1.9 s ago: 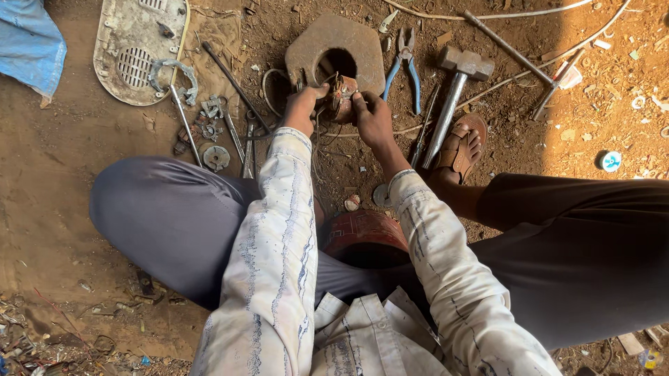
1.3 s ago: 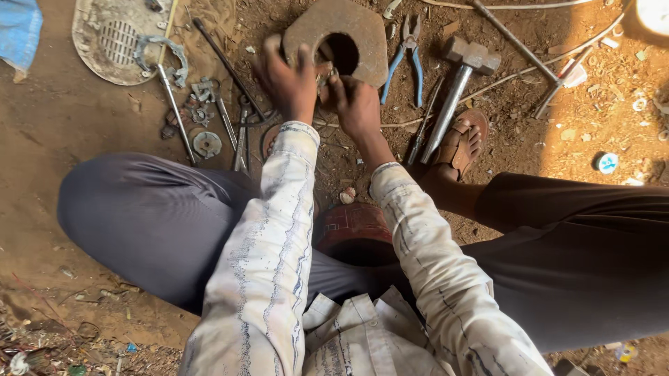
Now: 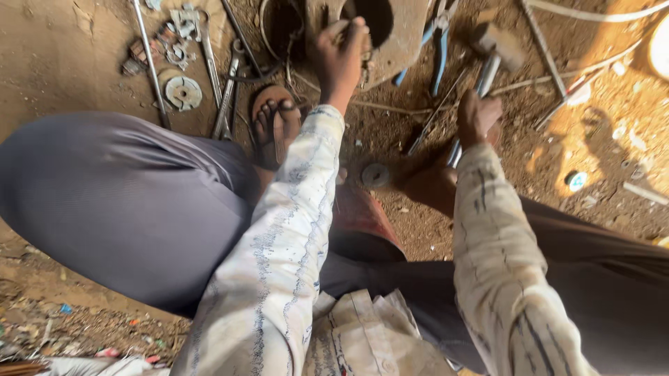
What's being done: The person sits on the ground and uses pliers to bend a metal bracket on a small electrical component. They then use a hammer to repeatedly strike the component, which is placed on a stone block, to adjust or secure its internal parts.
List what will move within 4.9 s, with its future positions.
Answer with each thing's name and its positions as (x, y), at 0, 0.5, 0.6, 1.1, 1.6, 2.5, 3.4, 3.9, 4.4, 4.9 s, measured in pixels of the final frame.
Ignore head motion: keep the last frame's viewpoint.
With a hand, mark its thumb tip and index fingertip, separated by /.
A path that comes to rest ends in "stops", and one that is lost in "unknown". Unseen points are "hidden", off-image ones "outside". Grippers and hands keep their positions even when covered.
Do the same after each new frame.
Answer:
small motor stator with copper coils and wires: (358, 54) (366, 44) (363, 40) (359, 40) (374, 50) (394, 63) (398, 68) (397, 80) (390, 65) (393, 50)
steel-handled hammer: (486, 77) (440, 84) (452, 92) (434, 93) (433, 102) (420, 119) (427, 116) (413, 140) (404, 128) (456, 114)
left hand: (360, 18)/(365, 33) (349, 10)/(368, 33) (345, 9)/(368, 31) (337, 11)/(364, 34) (345, 12)/(375, 38) (367, 16)/(385, 49) (390, 18)/(388, 47) (408, 33)/(394, 66) (388, 34)/(399, 47) (385, 36)/(396, 38)
right hand: (472, 98)/(478, 96) (407, 117)/(411, 127) (407, 117)/(411, 126) (402, 121)/(408, 127) (411, 128)/(414, 129) (404, 142)/(405, 141) (402, 138)/(408, 146) (391, 149)/(394, 160) (392, 144)/(406, 143) (419, 132)/(418, 134)

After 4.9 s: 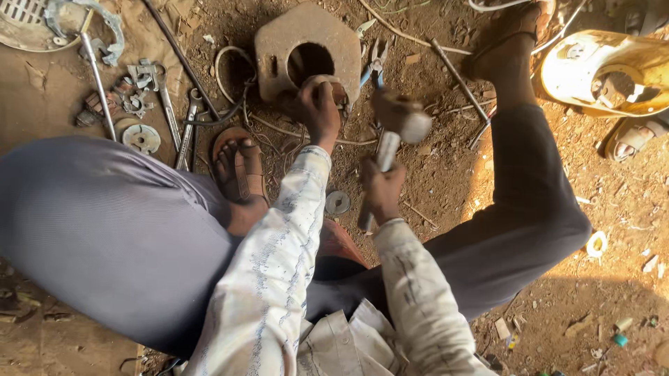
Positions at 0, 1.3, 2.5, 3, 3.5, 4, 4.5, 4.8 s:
steel-handled hammer: (390, 144) (425, 158) (478, 197) (433, 150) (420, 151) (410, 153) (381, 149) (462, 196)
right hand: (364, 162)/(363, 163) (390, 172)/(395, 182) (403, 162)/(407, 163) (392, 170)/(396, 173) (387, 164)/(399, 170) (383, 173)/(384, 171) (366, 177)/(365, 172) (390, 162)/(393, 162)

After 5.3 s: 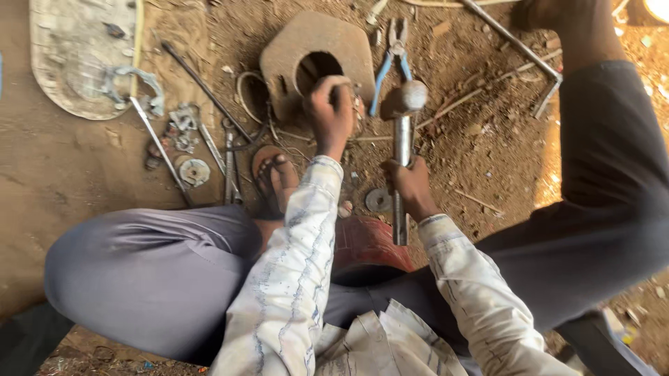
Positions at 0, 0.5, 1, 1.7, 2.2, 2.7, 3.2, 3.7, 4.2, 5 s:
small motor stator with copper coils and wires: (347, 98) (356, 111) (350, 112) (341, 100) (345, 112) (357, 127) (360, 141) (378, 128) (370, 112) (352, 87)
steel-handled hammer: (402, 134) (418, 148) (471, 153) (450, 165) (439, 157) (436, 166) stops
left hand: (344, 83)/(348, 81) (379, 145)/(360, 81) (363, 140)/(351, 85) (352, 120)/(345, 85) (311, 93)/(353, 104) (327, 92)/(359, 108) (344, 107)/(355, 119) (355, 99)/(390, 112) (326, 83)/(380, 87) (302, 86)/(364, 67)
right hand: (387, 167)/(392, 168) (399, 163)/(392, 165) (446, 144)/(447, 146) (428, 146)/(427, 148) (415, 145)/(406, 151) (386, 137)/(392, 110) (402, 146)/(395, 132) (431, 115)/(425, 109) (400, 137)/(400, 132) (451, 106)/(457, 90)

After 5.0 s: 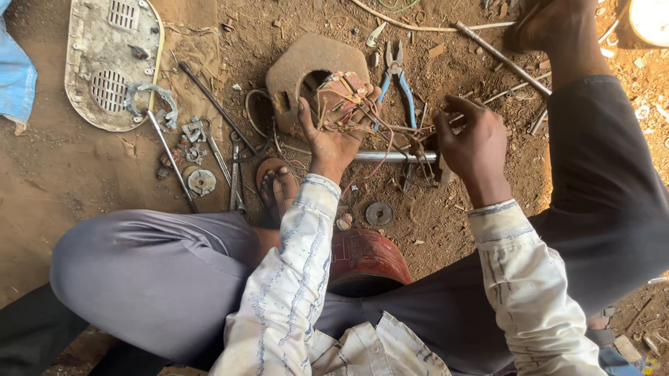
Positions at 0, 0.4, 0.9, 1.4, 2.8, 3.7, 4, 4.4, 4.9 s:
small motor stator with copper coils and wires: (344, 100) (338, 89) (332, 94) (331, 96) (320, 95) (322, 73) (324, 90) (331, 99) (319, 96)
steel-handled hammer: (410, 158) (410, 158) (396, 152) (405, 165) (319, 132) (318, 114) (332, 113) (329, 127) (318, 118)
left hand: (298, 101)/(355, 83) (363, 98)/(326, 73) (361, 114)/(332, 59) (326, 69)/(336, 74) (305, 81)/(320, 84) (313, 58)/(317, 52) (314, 71)/(318, 72) (322, 67)/(326, 77) (304, 69)/(310, 75)
right hand: (436, 114)/(442, 100) (417, 122)/(419, 113) (394, 147)/(390, 161) (407, 159)/(409, 160) (364, 156)/(365, 150) (378, 150)/(380, 150) (386, 146)/(391, 148) (362, 165)/(365, 165) (367, 159)/(368, 160)

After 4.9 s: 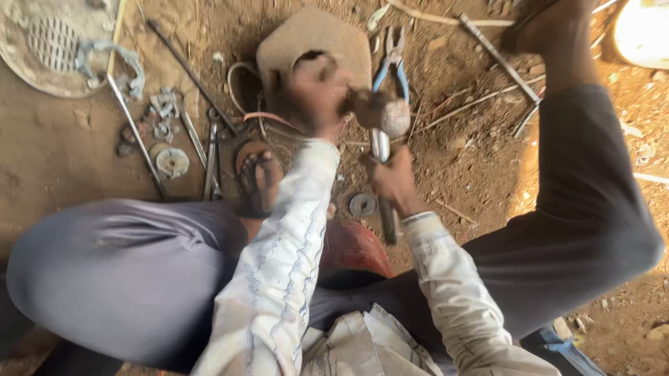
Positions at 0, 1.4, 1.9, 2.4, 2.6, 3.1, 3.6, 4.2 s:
small motor stator with copper coils and wires: (330, 86) (319, 76) (318, 75) (318, 77) (317, 71) (325, 78) (315, 69) (322, 79)
steel-handled hammer: (380, 140) (389, 144) (389, 145) (403, 111) (367, 111) (483, 98) (509, 39) (405, 152)
left hand: (318, 53)/(322, 59) (310, 52)/(316, 51) (298, 51)/(303, 47) (294, 55)/(298, 46) (294, 51)/(306, 51) (298, 58)/(315, 58) (285, 55)/(279, 45) (319, 83)/(314, 50)
right hand: (376, 160)/(376, 161) (370, 161)/(374, 163) (371, 161)/(375, 165) (366, 128)/(368, 129) (359, 127)/(363, 122) (384, 96)/(387, 85) (439, 75)/(454, 63) (391, 171)/(390, 171)

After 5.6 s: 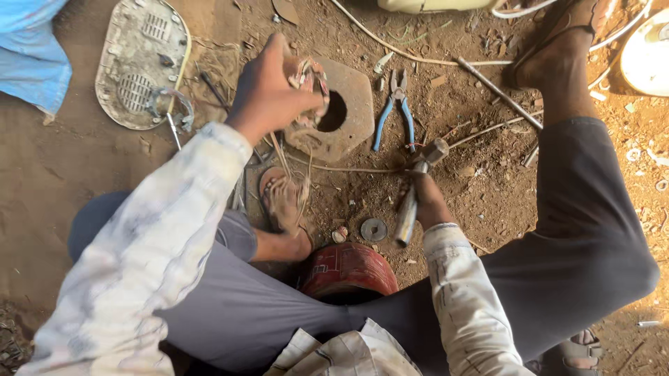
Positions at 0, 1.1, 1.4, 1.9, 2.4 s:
small motor stator with copper coils and wires: (307, 90) (327, 175) (337, 180) (322, 159) (326, 173)
steel-handled hammer: (420, 173) (431, 111) stops
left hand: (314, 102)/(289, 71) (335, 148)/(317, 151) (351, 156)/(339, 148) (328, 127)/(340, 130) (334, 146)/(314, 141)
right hand: (408, 173)/(407, 175) (331, 182)/(335, 140) (392, 193)/(407, 135) (495, 296)/(509, 295) (435, 249)/(454, 243)

